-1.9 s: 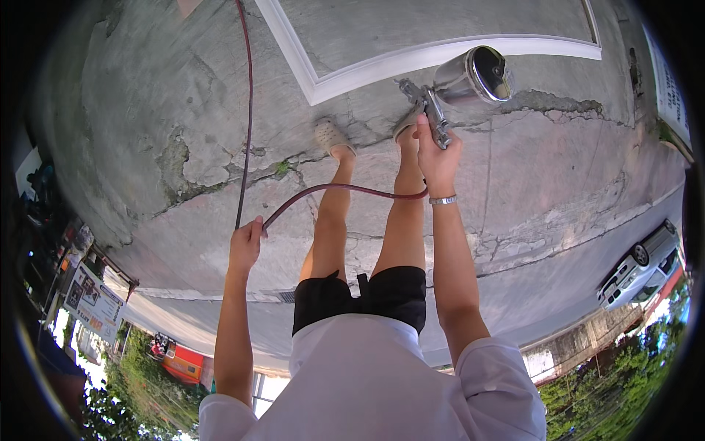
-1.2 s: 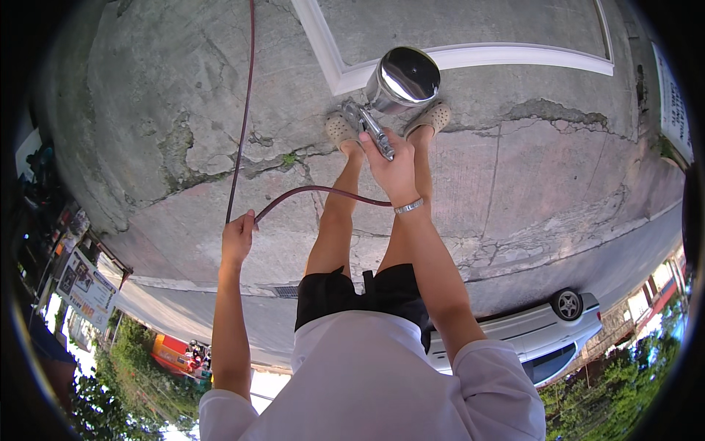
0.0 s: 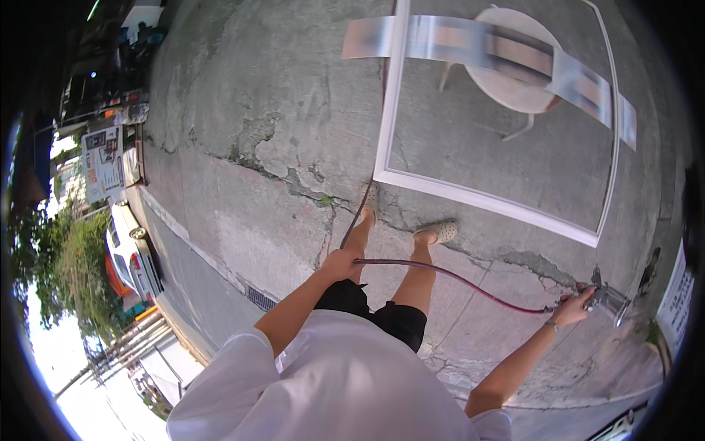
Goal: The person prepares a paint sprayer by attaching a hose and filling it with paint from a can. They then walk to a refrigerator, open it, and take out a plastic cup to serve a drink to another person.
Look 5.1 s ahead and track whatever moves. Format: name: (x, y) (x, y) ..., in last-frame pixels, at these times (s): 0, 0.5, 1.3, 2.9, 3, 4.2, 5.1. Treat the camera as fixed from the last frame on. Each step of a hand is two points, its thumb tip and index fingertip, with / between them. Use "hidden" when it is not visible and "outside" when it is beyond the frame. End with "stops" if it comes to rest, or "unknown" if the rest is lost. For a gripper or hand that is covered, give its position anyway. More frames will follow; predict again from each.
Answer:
metal paint spray gun: (603, 298) (557, 181) outside hidden hidden hidden hidden
red air hose: (424, 265) (351, 212) (215, 51) outside outside hidden hidden
left hand: (360, 265)/(357, 262) (298, 215)/(295, 216) (184, 56)/(180, 58) outside outside unknown
right hand: (593, 285)/(585, 284) (509, 170)/(515, 171) outside unknown

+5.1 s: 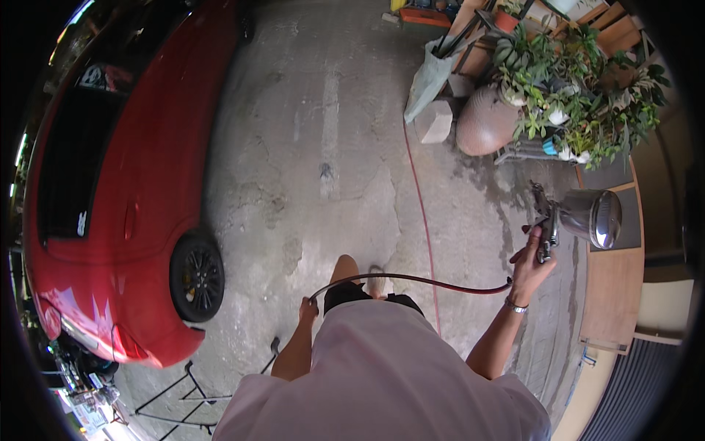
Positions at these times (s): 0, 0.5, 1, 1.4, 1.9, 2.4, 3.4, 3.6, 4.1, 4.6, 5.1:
metal paint spray gun: (567, 218) (451, 23) outside outside outside outside outside (490, 2) outside outside outside
red air hose: (402, 277) (353, 176) outside (382, 17) (403, 5) outside outside outside outside stops
left hand: (317, 297)/(311, 300) (265, 170)/(261, 175) outside outside outside outside outside outside outside outside outside
right hand: (537, 227)/(526, 229) (425, 33)/(425, 44) outside outside outside outside outside outside outside outside outside

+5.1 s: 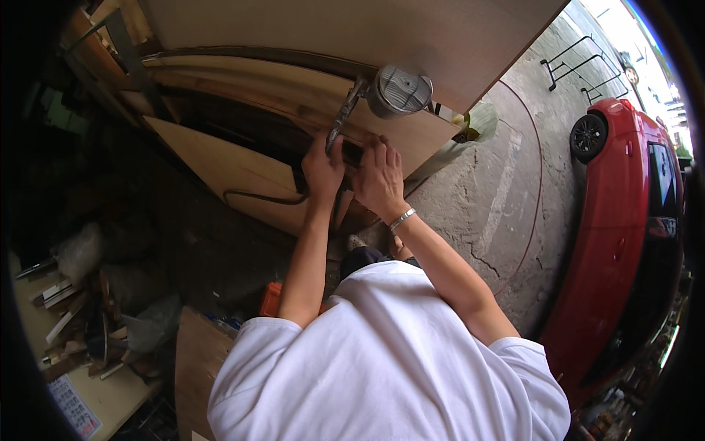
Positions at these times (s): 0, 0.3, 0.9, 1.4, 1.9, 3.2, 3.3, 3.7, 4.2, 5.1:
metal paint spray gun: (380, 95) (374, 93) (374, 97) (359, 93) (373, 75) (403, 86) (405, 88) (386, 77) (370, 128) (414, 124)
red air hose: (264, 197) (265, 198) (264, 198) (272, 194) (271, 194) (279, 195) (278, 195) (291, 195) (552, 136) (552, 136)
light plywood sheet: (419, 141) (419, 141) (419, 141) (419, 141) (419, 141) (419, 141) (419, 141) (397, 158) (393, 174) (414, 172)
left hand: (340, 137)/(334, 131) (335, 139)/(330, 137) (334, 142)/(327, 142) (339, 140)/(335, 141) (348, 127)/(343, 128) (369, 116)/(351, 113) (371, 115)/(349, 111) (364, 112)/(353, 114) (361, 144)/(345, 137) (399, 149)/(394, 146)
right hand: (361, 172)/(368, 138) (360, 175)/(367, 141) (360, 178)/(365, 144) (367, 160)/(374, 130) (393, 133)/(412, 110) (400, 143)/(418, 111) (405, 146)/(422, 113) (425, 144)/(433, 125) (420, 164)/(418, 155) (439, 152)/(438, 145)

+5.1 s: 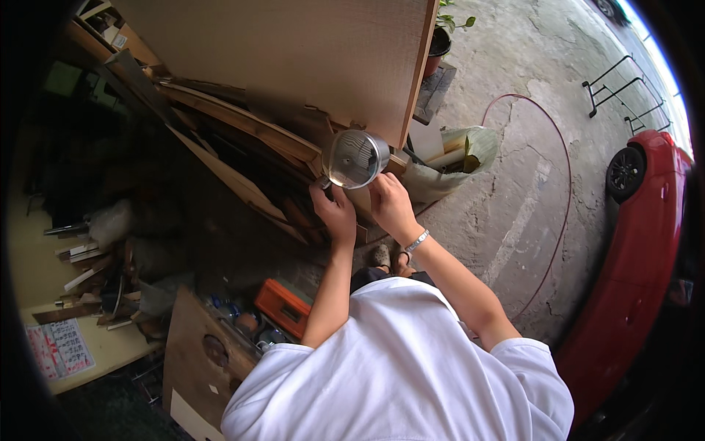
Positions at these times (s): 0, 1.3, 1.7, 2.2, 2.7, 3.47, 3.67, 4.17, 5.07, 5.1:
metal paint spray gun: (352, 159) (343, 172) (354, 176) (322, 148) (332, 158) (293, 151) (296, 151) (330, 158) (346, 162) (346, 162)
left hand: (332, 184)/(327, 182) (324, 184)/(307, 177) (334, 177)/(320, 170) (316, 165)/(300, 161) (314, 168)/(302, 161) (286, 166)/(274, 156) (287, 164)/(277, 154) (310, 161)/(293, 151) (358, 258)/(354, 257) (366, 264)/(362, 263)
right hand: (374, 190)/(370, 183) (489, 282)/(490, 285) (485, 263)/(485, 266) (479, 262)/(478, 265) (476, 283)/(477, 286) (487, 271)/(486, 275) (487, 272)/(486, 278) (486, 256)/(484, 259) (472, 260)/(474, 260) (470, 256)/(472, 255)

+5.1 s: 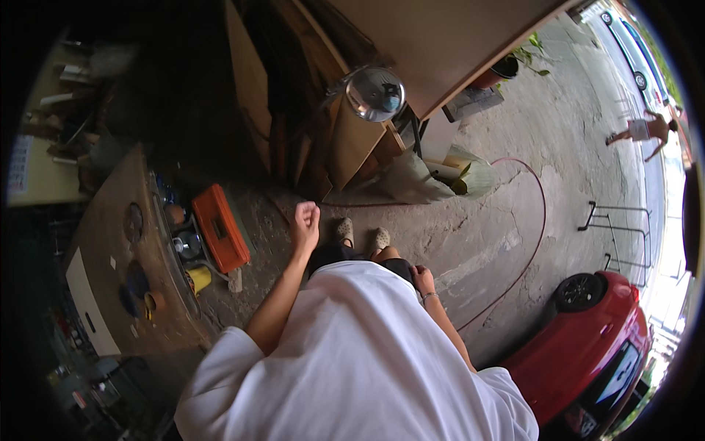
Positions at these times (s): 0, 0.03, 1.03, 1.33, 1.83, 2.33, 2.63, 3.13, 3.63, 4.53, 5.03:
light plywood sheet: (355, 146) (355, 146) (361, 127) (364, 123) (352, 135) (352, 135) (352, 135) (352, 135) hidden hidden hidden
left hand: (315, 198)/(312, 195) (319, 208)/(315, 206) (400, 282)/(394, 285) (396, 284)/(395, 288) (370, 268)/(373, 278) (321, 287)/(326, 293) (342, 321)/(350, 323) (394, 312)/(400, 310) (351, 367)/(360, 363) (309, 400)/(313, 395) (269, 417)/(274, 413)
right hand: (411, 266)/(412, 267) (411, 261)/(413, 262) (385, 124)/(399, 113) (399, 126)/(408, 118) (421, 128)/(441, 102) (413, 111)/(439, 86) (399, 158)/(415, 138) (321, 213)/(320, 205) (266, 303)/(265, 297) (215, 363)/(214, 356) (208, 405)/(208, 401)

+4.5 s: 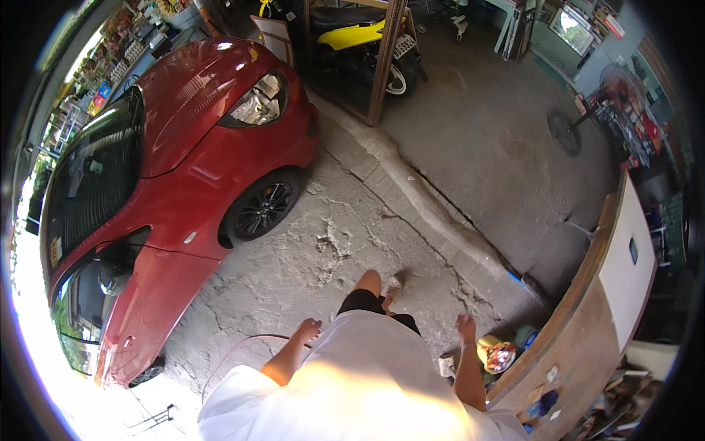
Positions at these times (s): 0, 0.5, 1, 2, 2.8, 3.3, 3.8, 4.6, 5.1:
left hand: (321, 320)/(319, 326) (368, 229)/(363, 238) (382, 127)/(384, 135) (393, 39)/(388, 50) (408, 4)/(393, 6) outside outside (415, 5)/outside (433, 35)/(428, 37)
right hand: (457, 316)/(458, 321) (470, 214)/(470, 217) (496, 180)/(496, 186) (477, 73)/(481, 79) (468, 62)/(472, 67) (466, 58)/(469, 62) (467, 63)/(470, 69) (441, 51)/(444, 54) (427, 55)/(430, 58)

